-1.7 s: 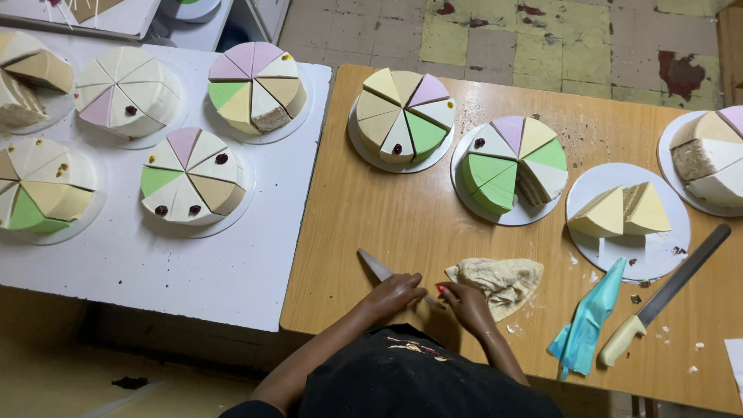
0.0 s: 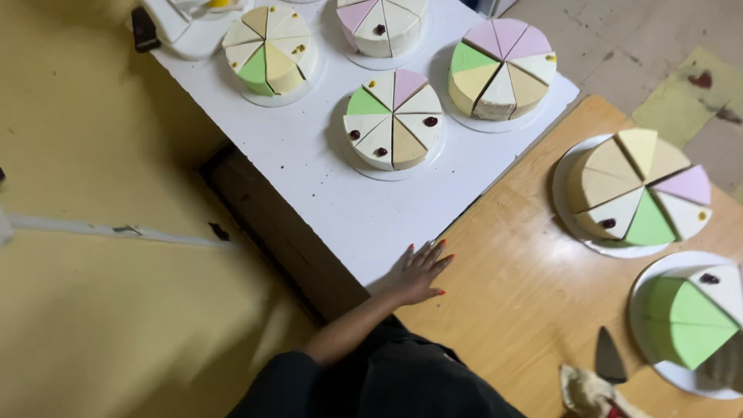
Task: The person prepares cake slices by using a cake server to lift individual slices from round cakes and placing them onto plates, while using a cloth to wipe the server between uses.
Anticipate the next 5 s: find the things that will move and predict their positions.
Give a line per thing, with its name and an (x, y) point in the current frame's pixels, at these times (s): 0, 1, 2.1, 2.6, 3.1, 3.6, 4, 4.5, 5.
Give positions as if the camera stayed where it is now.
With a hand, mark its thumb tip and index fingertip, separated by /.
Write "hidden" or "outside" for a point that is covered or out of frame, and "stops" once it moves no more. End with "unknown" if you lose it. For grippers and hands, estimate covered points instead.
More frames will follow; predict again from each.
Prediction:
metal cake server: hidden (321, 160) (301, 105) (296, 140) (296, 132) (311, 111) (310, 111) (303, 103) (299, 102)
white cake slice with one yellow dot: (282, 23) (282, 23) (282, 23) (282, 23) (275, 78) (280, 82) stops
white cake slice with several yellow dots: (291, 48) (291, 48) (291, 48) (291, 48) (256, 88) stops
white cake slice with yellow garnish: (279, 16) (279, 16) (279, 16) (279, 16) (279, 54) (289, 58) stops
white, green, yellow and tan cake on board: (268, 51) (268, 51) (251, 63) (259, 94) (253, 64) (261, 70) (262, 64) stops
left hand: (443, 293)/(448, 255) (257, 123)/(266, 121) (220, 115)/(235, 109) (207, 121)/(227, 127) (205, 92)/(208, 87) (220, 100)/(210, 82) (220, 85)/(213, 68) (227, 86)/(224, 70) (227, 81)/(223, 70)

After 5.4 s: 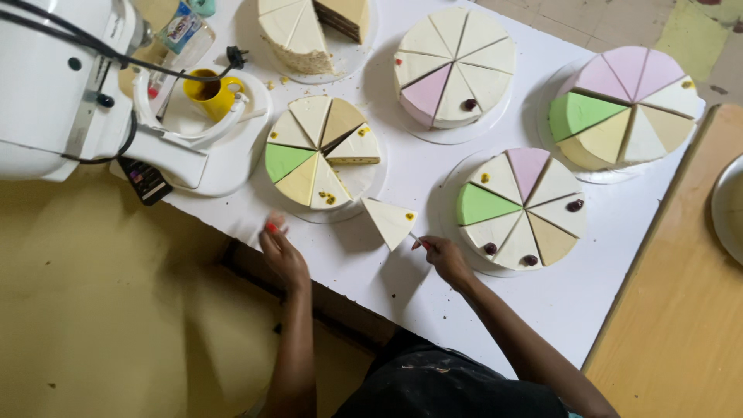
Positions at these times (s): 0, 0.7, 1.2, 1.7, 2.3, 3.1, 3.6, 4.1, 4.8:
metal cake server: (413, 237) (693, 404) outside outside outside outside outside outside (734, 342)
white cake slice with one yellow dot: (391, 221) (673, 372) outside outside outside outside outside outside (690, 303)
left hand: (272, 227)/(273, 214) (656, 389)/(659, 344) outside outside outside outside outside outside (692, 296)/(688, 280)
right hand: (430, 250)/(416, 245) outside/(699, 417) outside outside outside outside outside outside outside/(733, 356)

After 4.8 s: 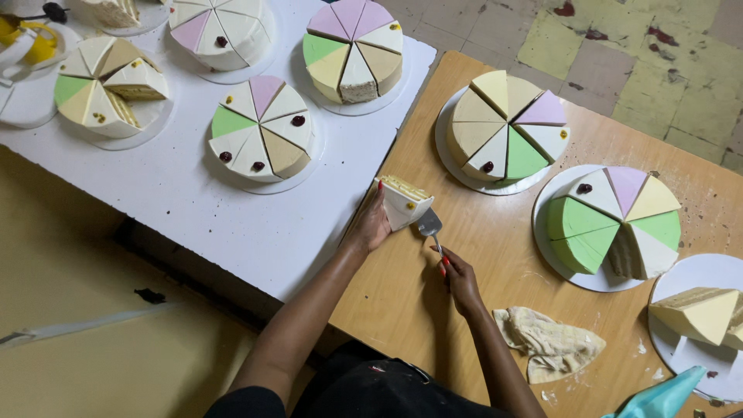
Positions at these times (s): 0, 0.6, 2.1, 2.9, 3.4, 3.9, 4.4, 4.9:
metal cake server: (433, 232) (420, 254) (146, 142) (186, 193) (359, 297) (497, 362) (587, 359) (618, 311)
white cake slice with one yellow dot: (403, 202) (421, 184) stops
white cake slice with several yellow dots: (104, 111) (104, 111) (109, 105) (127, 163) (334, 258) (504, 313) (609, 315) (660, 278)
left hand: (381, 185)/(401, 183) (414, 165)/(417, 173) (105, 166)/(99, 139) (92, 167)/(146, 157) (305, 244)/(343, 244) (484, 282)/(510, 286) (575, 309)/(584, 289) (653, 297)/(627, 271)
right hand: (445, 262)/(434, 246) (435, 292)/(424, 280) (156, 160)/(152, 155) (192, 214)/(187, 209) (347, 340)/(354, 309) (486, 401)/(487, 372) (586, 394)/(585, 369) (621, 345)/(616, 320)

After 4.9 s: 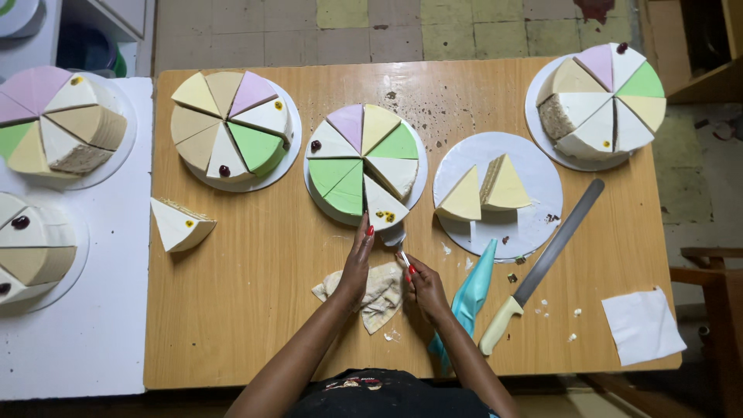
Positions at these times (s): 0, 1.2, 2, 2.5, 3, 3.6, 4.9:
metal cake server: (398, 244) (394, 228) (424, 269) (440, 277) (399, 276) (276, 337) (345, 285)
beige wiping cloth: (371, 294) (371, 294) (371, 294) (371, 294) (324, 311) (263, 315) (224, 320)
white cake slice with several yellow dots: (384, 207) (375, 191) stops
left hand: (371, 231)/(365, 213) (364, 228)/(368, 231) (371, 230)/(375, 232) (383, 289)/(363, 253) (322, 329)/(319, 299) (258, 322)/(250, 311) (97, 292)/(114, 284)
right hand: (411, 272)/(401, 251) (403, 244)/(395, 226) (442, 305)/(433, 287) (452, 321)/(447, 295) (408, 303)/(392, 297) (291, 348)/(283, 356) (360, 297)/(362, 283)

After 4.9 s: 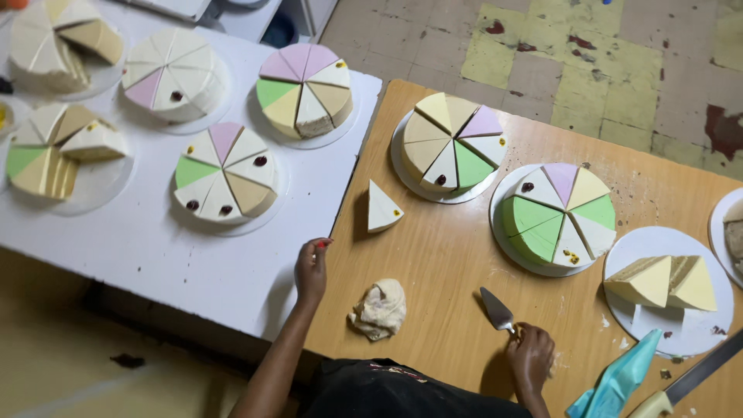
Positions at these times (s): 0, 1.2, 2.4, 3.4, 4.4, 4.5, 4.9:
metal cake server: (504, 319) (512, 306) (506, 314) hidden hidden hidden hidden
beige wiping cloth: (380, 309) (380, 309) (391, 304) (164, 289) (166, 249) (168, 248) (160, 247)
left hand: (320, 244)/(329, 242) (396, 105)/(400, 127) (389, 318)/(389, 279) (123, 269)/(119, 280) (83, 162)/(112, 165) (78, 155)/(105, 162) (61, 144)/(85, 154)
right hand: (516, 336)/(521, 325) (463, 203)/(491, 185) (514, 333)/(520, 330) (193, 306)/(193, 313) (151, 207)/(153, 196) (153, 207)/(156, 198) (152, 216)/(152, 207)

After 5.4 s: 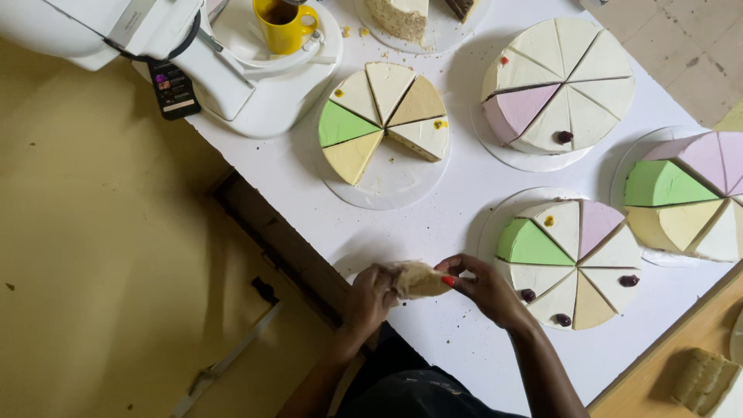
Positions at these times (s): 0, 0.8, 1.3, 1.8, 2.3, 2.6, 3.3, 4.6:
beige wiping cloth: (414, 280) (391, 265) (418, 249) (408, 218) (379, 218) (367, 220) (364, 244) (501, 333)
left hand: (389, 272)/(390, 262) (363, 231)/(370, 225) (413, 278)/(414, 249) (407, 247)/(411, 232) (380, 242)/(357, 216) (363, 239)/(337, 218) (365, 262)/(350, 230) (526, 339)/(505, 307)
right hand: (439, 280)/(438, 264) (429, 287)/(436, 277) (444, 232)/(448, 230) (423, 192)/(429, 177) (397, 174)/(387, 162) (393, 191)/(378, 181) (370, 240)/(363, 234) outside

